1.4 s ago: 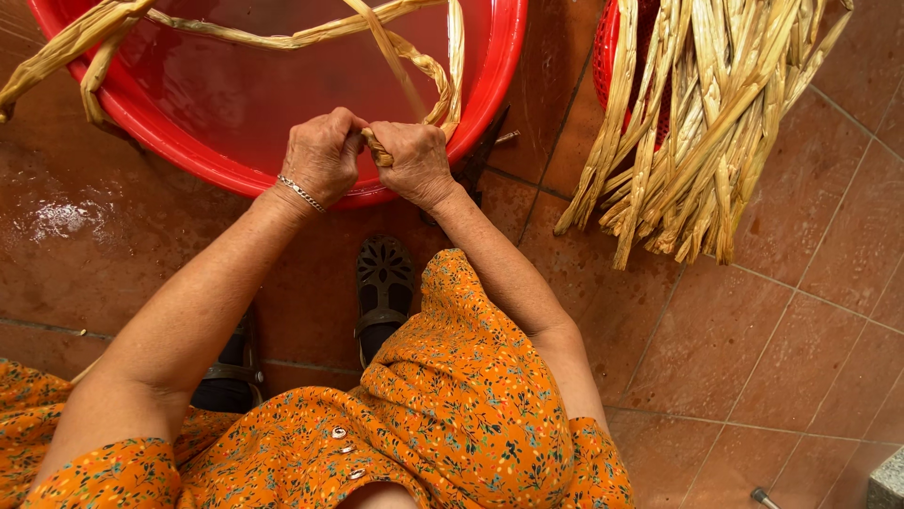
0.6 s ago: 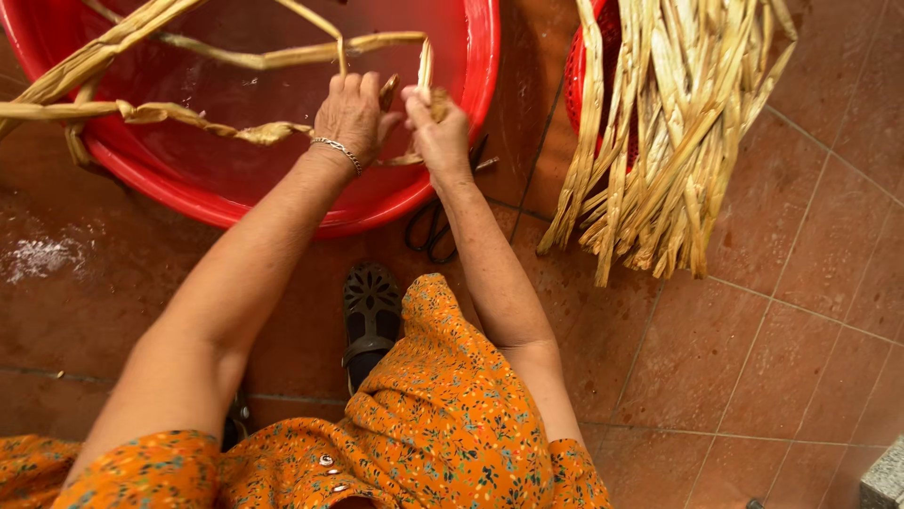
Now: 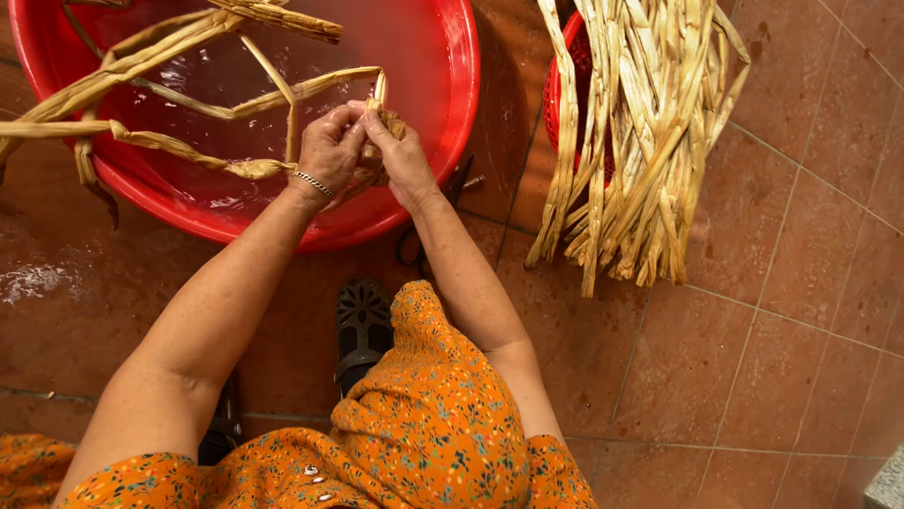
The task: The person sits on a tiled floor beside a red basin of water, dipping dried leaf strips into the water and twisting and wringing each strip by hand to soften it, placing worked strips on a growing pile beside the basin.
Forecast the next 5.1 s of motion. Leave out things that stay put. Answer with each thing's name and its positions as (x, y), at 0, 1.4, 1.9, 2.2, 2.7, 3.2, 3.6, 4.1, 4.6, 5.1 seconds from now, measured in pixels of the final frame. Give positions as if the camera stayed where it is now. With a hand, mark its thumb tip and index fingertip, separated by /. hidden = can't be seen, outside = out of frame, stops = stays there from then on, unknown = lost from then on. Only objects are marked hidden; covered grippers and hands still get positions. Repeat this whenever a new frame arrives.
bunch of dried leaf strips: (290, 96) (407, 120) (336, 144) (322, 181) (313, 223) (320, 220) (261, 177) (297, 222) (244, 189) (234, 190)
long dried leaf strip: (261, 11) (261, 11) (261, 11) outside (131, 79) (127, 116) (128, 116) (114, 85) (134, 112) (133, 156)
left hand: (373, 113)/(381, 110) (266, 154)/(281, 118) (272, 200)/(246, 175) (272, 78)/(257, 59) (358, 113)/(348, 116) (372, 145)/(374, 145) (375, 126)/(366, 140) (337, 137)/(333, 140) (378, 131)/(379, 150) (369, 131)/(376, 157)
right hand: (369, 103)/(351, 100) (774, 115)/(758, 106) (728, 50)/(685, 37) (418, 85)/(420, 74) (407, 113)/(402, 109) (394, 126)/(392, 125) (381, 118)/(381, 114) (348, 122)/(354, 130) (365, 100)/(363, 105) (372, 95)/(362, 94)

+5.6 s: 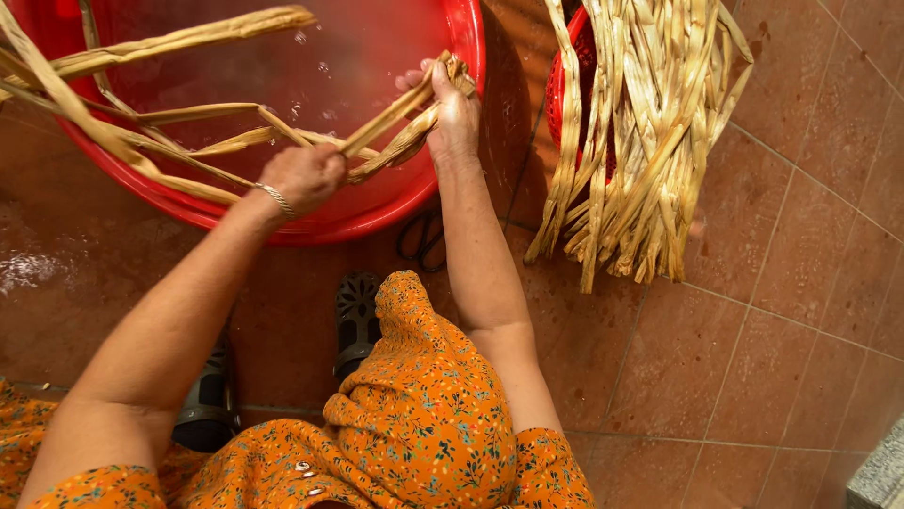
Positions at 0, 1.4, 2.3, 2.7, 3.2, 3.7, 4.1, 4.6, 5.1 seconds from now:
bunch of dried leaf strips: (233, 144) (275, 210) (279, 211) (281, 212) (230, 202) (226, 190) (269, 187) (269, 182) (275, 207)
long dried leaf strip: (148, 170) (122, 135) (114, 155) (119, 173) (196, 138) (196, 137) (143, 138) (151, 131) (180, 176)
left hand: (339, 159)/(342, 169) (282, 110)/(275, 102) (296, 145)/(285, 142) (310, 159)/(311, 152) (336, 171)/(336, 158) (332, 147)/(327, 148) (245, 150)/(249, 135) (246, 127)/(246, 117) (285, 161)/(290, 170)
right hand: (442, 60)/(424, 58) (344, 152)/(337, 133) (342, 155)/(342, 153) (344, 158)/(342, 151) (347, 165)/(345, 158) (352, 153)/(347, 147) (385, 111)/(390, 89) (339, 152)/(329, 132) (350, 148)/(347, 140)

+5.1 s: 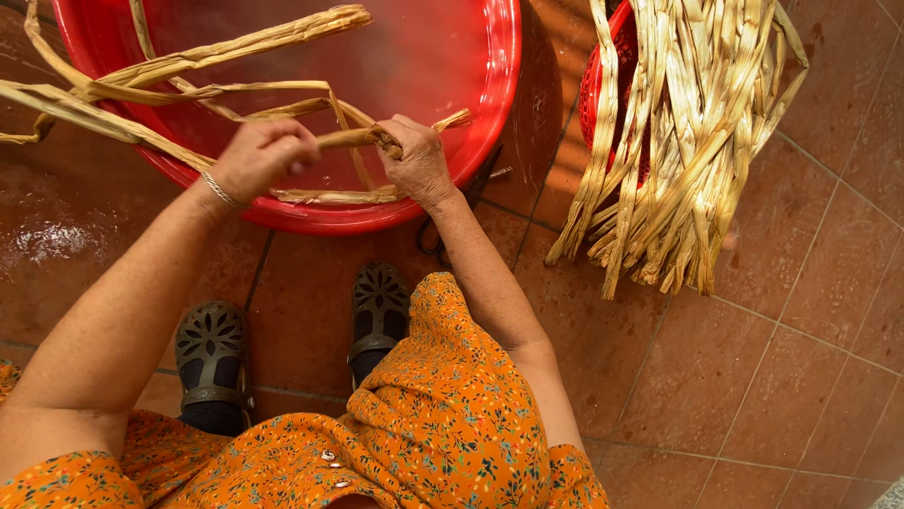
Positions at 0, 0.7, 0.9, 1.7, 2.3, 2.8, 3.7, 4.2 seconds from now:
bunch of dried leaf strips: (297, 195) (304, 195) (298, 193) (250, 183) (251, 176) (300, 199) stops
long dried leaf strip: (205, 158) (198, 164) (214, 94) (244, 95) (246, 92) (249, 98) (250, 87) (252, 84)
left hand: (309, 148)/(313, 158) (319, 141)/(323, 152) (313, 122)/(304, 120) (358, 166)/(360, 144) (360, 136)/(357, 135) (281, 153)/(277, 137) (329, 156)/(330, 160) (325, 146)/(324, 146)
right hand: (375, 138)/(373, 130) (370, 145)/(368, 135) (365, 153)/(359, 133) (375, 155)/(366, 148) (375, 156)/(366, 151) (397, 132)/(395, 122) (372, 141)/(362, 136) (368, 141)/(365, 134)

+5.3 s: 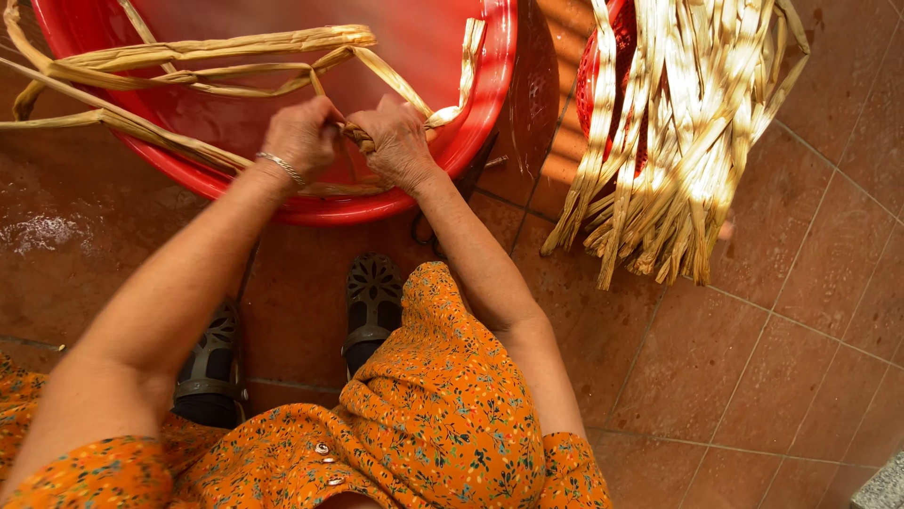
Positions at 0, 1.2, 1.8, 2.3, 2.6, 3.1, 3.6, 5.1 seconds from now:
bunch of dried leaf strips: (233, 163) (255, 169) (293, 170) (345, 138) (333, 153) (304, 164) (284, 158) (305, 158)
long dried leaf strip: (233, 73) (179, 121) hidden hidden hidden hidden hidden hidden
thick dried leaf strip: (191, 49) (191, 49) (191, 49) (191, 49) (159, 49) (188, 62) (155, 76) (119, 276)
left hand: (335, 116)/(336, 115) (370, 109)/(366, 107) (409, 138)/(393, 140) (265, 133)/(257, 132) (298, 113)/(272, 102) (328, 86)/(320, 76) (295, 78)/(313, 45) (340, 135)/(355, 123)
right hand: (357, 128)/(351, 121) (392, 72)/(378, 73) (564, 28)/(556, 28) (709, 50)/(682, 71) (510, 31)/outside (386, 97)/(385, 53) (379, 130)/(376, 116) (367, 142)/(365, 133)

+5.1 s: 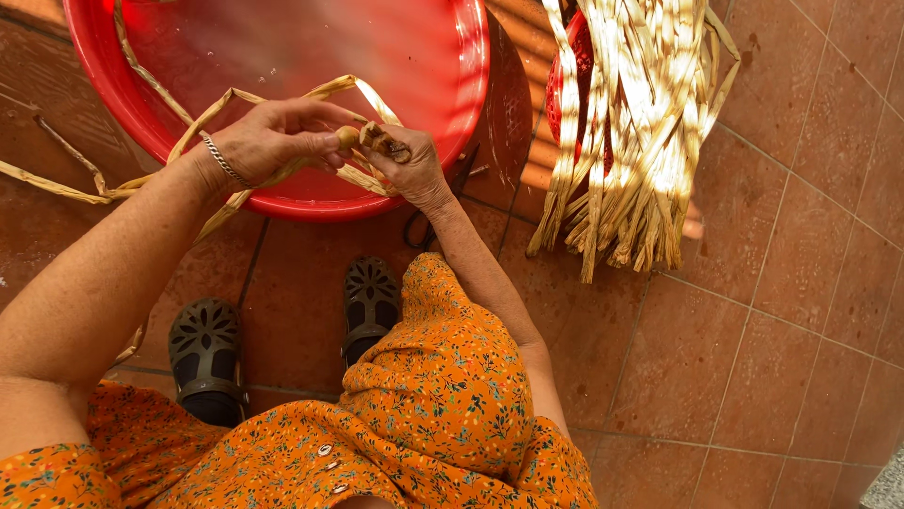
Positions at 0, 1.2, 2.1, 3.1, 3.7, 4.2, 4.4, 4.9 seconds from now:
bunch of dried leaf strips: (304, 163) (297, 148) (301, 125) (305, 130) (258, 127) (248, 143) (247, 132) (264, 141)
thick dried leaf strip: (184, 153) (219, 170) (194, 119) (209, 135) (202, 134) (213, 139) (207, 130) hidden
left hand: (336, 137)/(350, 128) (268, 111)/(265, 98) (308, 142)/(308, 141) (318, 131)/(311, 121) (334, 155)/(333, 143) (333, 148)/(332, 146) (321, 115)/(327, 115) (263, 92)/(248, 74)
right hand: (361, 150)/(359, 142) (420, 94)/(426, 92) (365, 140)/(362, 131) (354, 149)/(355, 141) (353, 158)/(354, 146) (347, 162)/(348, 146) (372, 134)/(368, 119) (365, 110)/(366, 105)

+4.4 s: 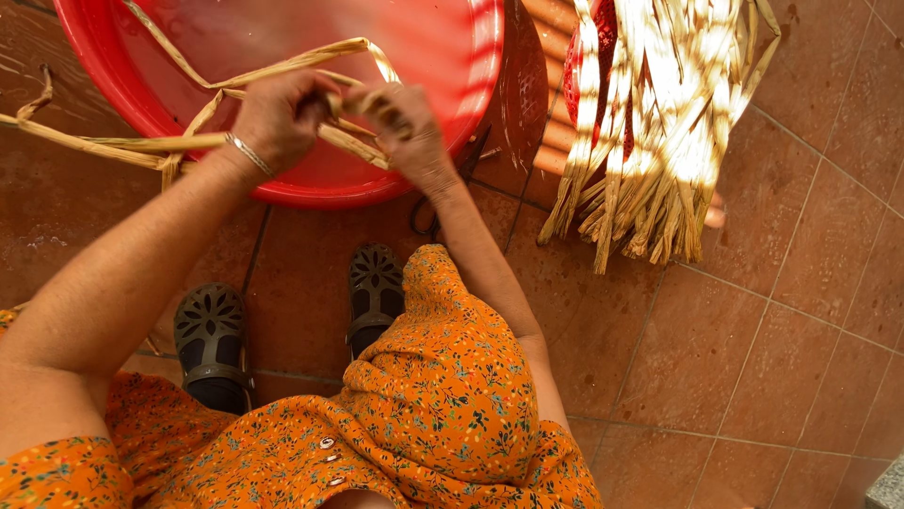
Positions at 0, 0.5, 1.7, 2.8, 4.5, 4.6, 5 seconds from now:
bunch of dried leaf strips: (247, 113) (267, 121) (253, 116) (377, 133) outside (426, 1) (387, 100)
left hand: (325, 94)/(330, 94) (264, 68)/(248, 48) (458, 92)/(441, 114) (380, 163)/(366, 163) unknown
right hand: (378, 114)/(374, 98) (372, 87)/(374, 82) (467, 20)/(466, 15) (682, 40)/(679, 44) outside outside outside

